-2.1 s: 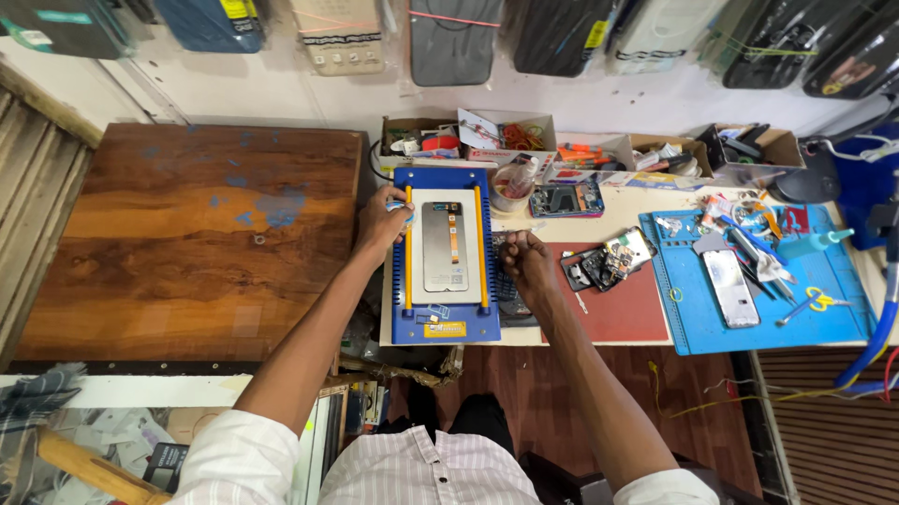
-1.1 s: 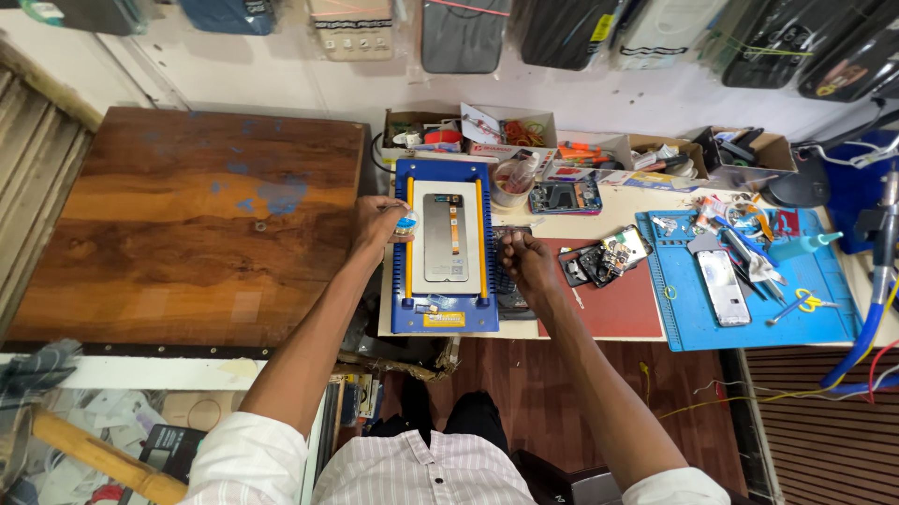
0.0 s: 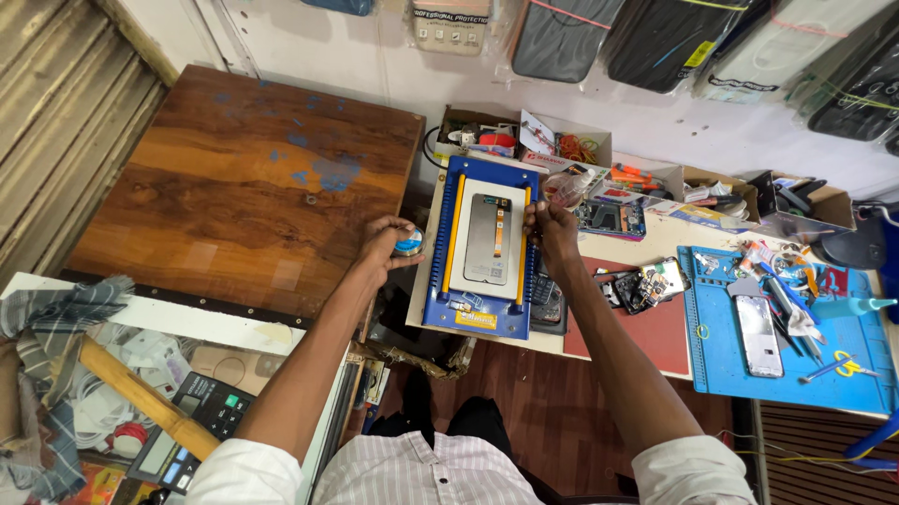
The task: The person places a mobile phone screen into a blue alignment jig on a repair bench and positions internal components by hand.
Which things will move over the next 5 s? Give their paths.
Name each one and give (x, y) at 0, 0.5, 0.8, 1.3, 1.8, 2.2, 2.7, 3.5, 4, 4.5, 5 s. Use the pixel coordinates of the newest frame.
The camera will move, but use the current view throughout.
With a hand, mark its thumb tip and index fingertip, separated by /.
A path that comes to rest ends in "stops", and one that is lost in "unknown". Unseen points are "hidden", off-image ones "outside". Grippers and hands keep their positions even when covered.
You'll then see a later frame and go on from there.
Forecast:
small blue wire spool: (407, 243) (415, 230) (429, 229) (444, 225) (428, 236) (401, 247) (404, 228) (438, 217) (418, 223) (405, 227) (434, 221)
left hand: (411, 228)/(412, 229) (417, 214)/(424, 214) (431, 214)/(439, 214) (452, 210)/(457, 210) (429, 221)/(435, 220) (403, 233)/(411, 232) (405, 213)/(412, 213) (446, 199)/(444, 202) (424, 207)/(425, 209) (408, 213)/(409, 215) (440, 204)/(441, 208)
right hand: (539, 202)/(529, 211) (554, 216)/(547, 227) (560, 233)/(555, 243) (573, 255)/(562, 263) (592, 225)/(579, 229) (565, 207)/(559, 208) (561, 209)/(557, 214) (589, 239)/(584, 244) (582, 221)/(574, 223) (567, 215)/(558, 221) (586, 239)/(577, 245)

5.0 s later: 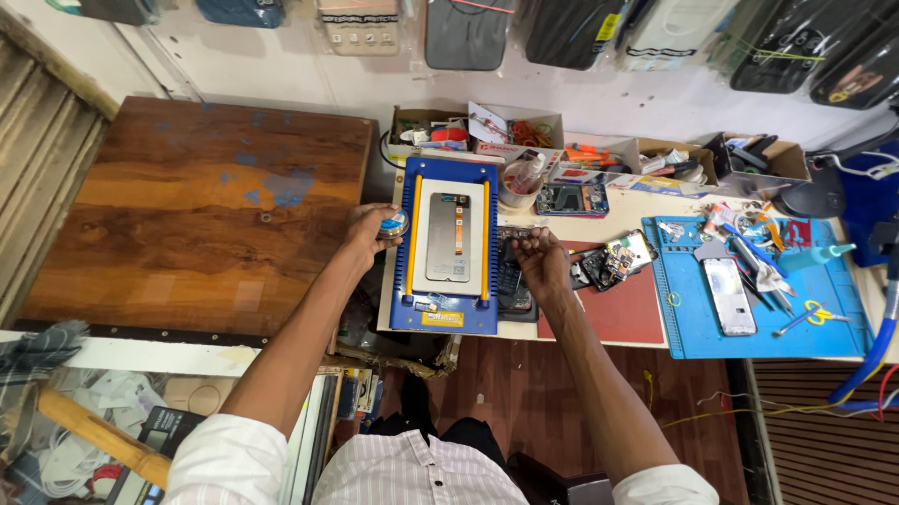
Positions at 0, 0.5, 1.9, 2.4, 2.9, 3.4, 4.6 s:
small blue wire spool: (393, 224) (407, 221) (358, 255) (379, 240) (400, 226) (402, 232) (365, 256)
left hand: (397, 207)/(399, 211) (413, 205)/(415, 207) (360, 239)/(362, 242) (384, 224)/(384, 227) (406, 211)/(406, 212) (407, 215)/(409, 217) (365, 241)/(369, 241)
right hand: (544, 226)/(536, 233) (549, 243)/(539, 251) (507, 201)/(496, 211) (522, 229)/(513, 239) (532, 250)/(520, 261) (526, 246)/(515, 256) (497, 210)/(485, 220)

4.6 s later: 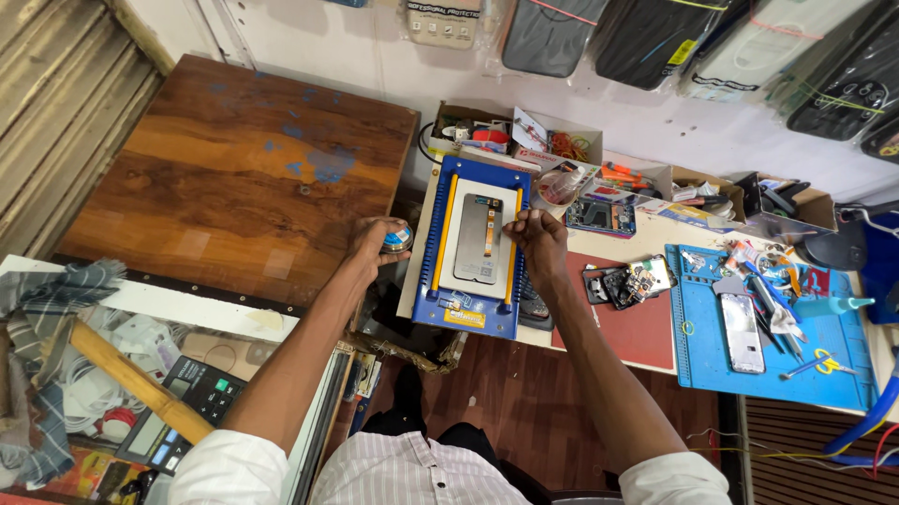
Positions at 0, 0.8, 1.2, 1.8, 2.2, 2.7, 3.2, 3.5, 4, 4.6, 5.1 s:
small blue wire spool: (398, 238) (392, 238) (397, 235) (412, 232) (421, 229) (428, 224) (437, 224) (444, 223) (439, 224) (427, 230) (411, 229)
left hand: (400, 224)/(404, 225) (395, 223)/(397, 226) (401, 218)/(400, 221) (416, 214)/(416, 218) (427, 214)/(425, 214) (431, 211)/(422, 212) (443, 211)/(437, 213) (448, 213)/(444, 213) (441, 212)/(443, 211) (430, 217)/(434, 217) (410, 218)/(416, 216)
right hand: (534, 210)/(521, 219) (537, 209)/(528, 220) (540, 218)/(528, 229) (547, 231)/(533, 242) (553, 239)/(538, 249) (559, 254)/(546, 265) (563, 266)/(548, 275) (567, 273)/(551, 281) (565, 276)/(550, 284) (574, 238)/(560, 246) (585, 209)/(571, 215)

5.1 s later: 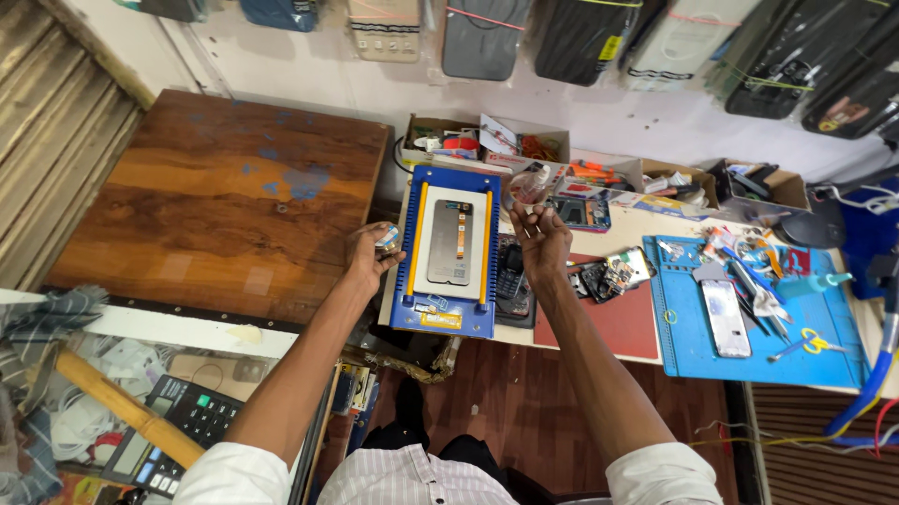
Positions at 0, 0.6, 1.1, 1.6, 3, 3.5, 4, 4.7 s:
small blue wire spool: (386, 238) (358, 257) (355, 264) (367, 256) (407, 241) (413, 240) (403, 252) (384, 269)
left hand: (385, 228)/(391, 226) (353, 247)/(354, 244) (346, 258)/(345, 253) (368, 241)/(361, 242) (415, 225)/(410, 227) (421, 223)/(417, 224) (411, 236)/(407, 239) (388, 252)/(387, 255)
right hand: (551, 207)/(538, 213) (526, 202)/(517, 208) (506, 205)/(495, 214) (510, 216)/(499, 227) (536, 258)/(522, 267) (537, 267)/(524, 275) (534, 244)/(521, 253) (511, 221)/(499, 233)

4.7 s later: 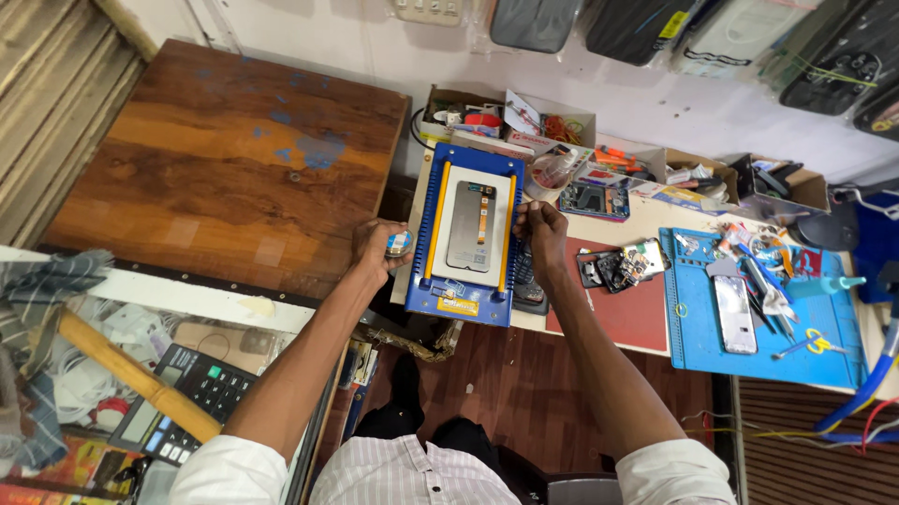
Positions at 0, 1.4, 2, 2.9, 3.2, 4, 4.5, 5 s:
small blue wire spool: (398, 243) (403, 290) (411, 284) (429, 260) (427, 258) (408, 277) (417, 273) (417, 268)
left hand: (403, 225)/(401, 228) (407, 272)/(404, 274) (413, 266)/(411, 268) (461, 269)/(431, 259) (460, 271)/(431, 260) (410, 254)/(414, 259) (420, 253)/(423, 257) (424, 248)/(423, 252)
right hand: (533, 201)/(520, 212) (523, 180)/(511, 190) (530, 193)/(517, 204) (485, 278)/(490, 231) (484, 278)/(491, 231) (545, 204)/(528, 213) (547, 214)/(529, 223) (549, 230)/(533, 238)

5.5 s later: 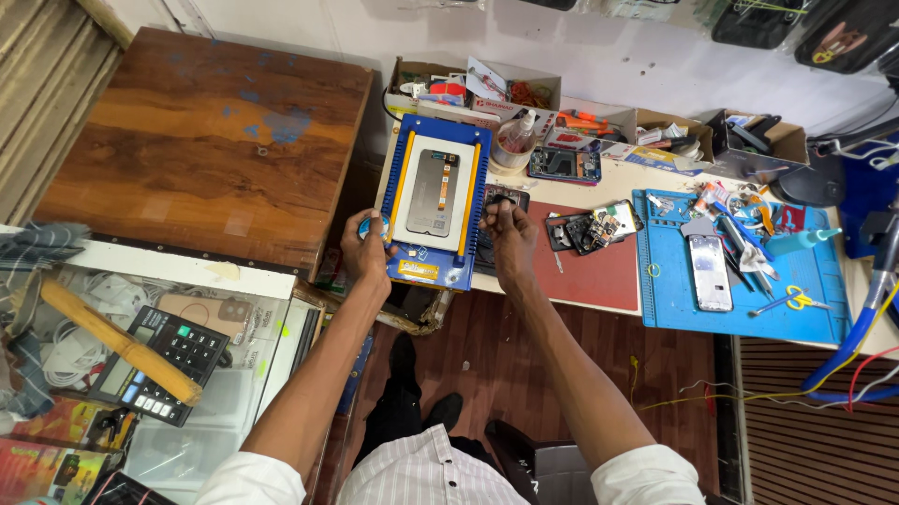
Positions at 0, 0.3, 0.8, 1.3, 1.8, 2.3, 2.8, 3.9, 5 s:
small blue wire spool: (371, 227) (373, 226) (380, 209) (380, 191) (387, 179) (394, 177) (390, 192) (344, 214) (357, 214)
left hand: (375, 212)/(376, 214) (379, 210)/(379, 210) (385, 197)/(383, 197) (388, 181)/(385, 183) (396, 172)/(394, 171) (402, 170)/(400, 169) (390, 175)/(391, 176) (339, 195)/(340, 196) (362, 194)/(360, 195)
right hand: (506, 203)/(490, 211) (507, 207)/(491, 216) (511, 227)/(495, 235) (515, 242)/(499, 250) (519, 256)/(504, 262) (519, 267)/(501, 275) (518, 242)/(501, 250) (492, 187)/(478, 201) (509, 169)/(492, 176)

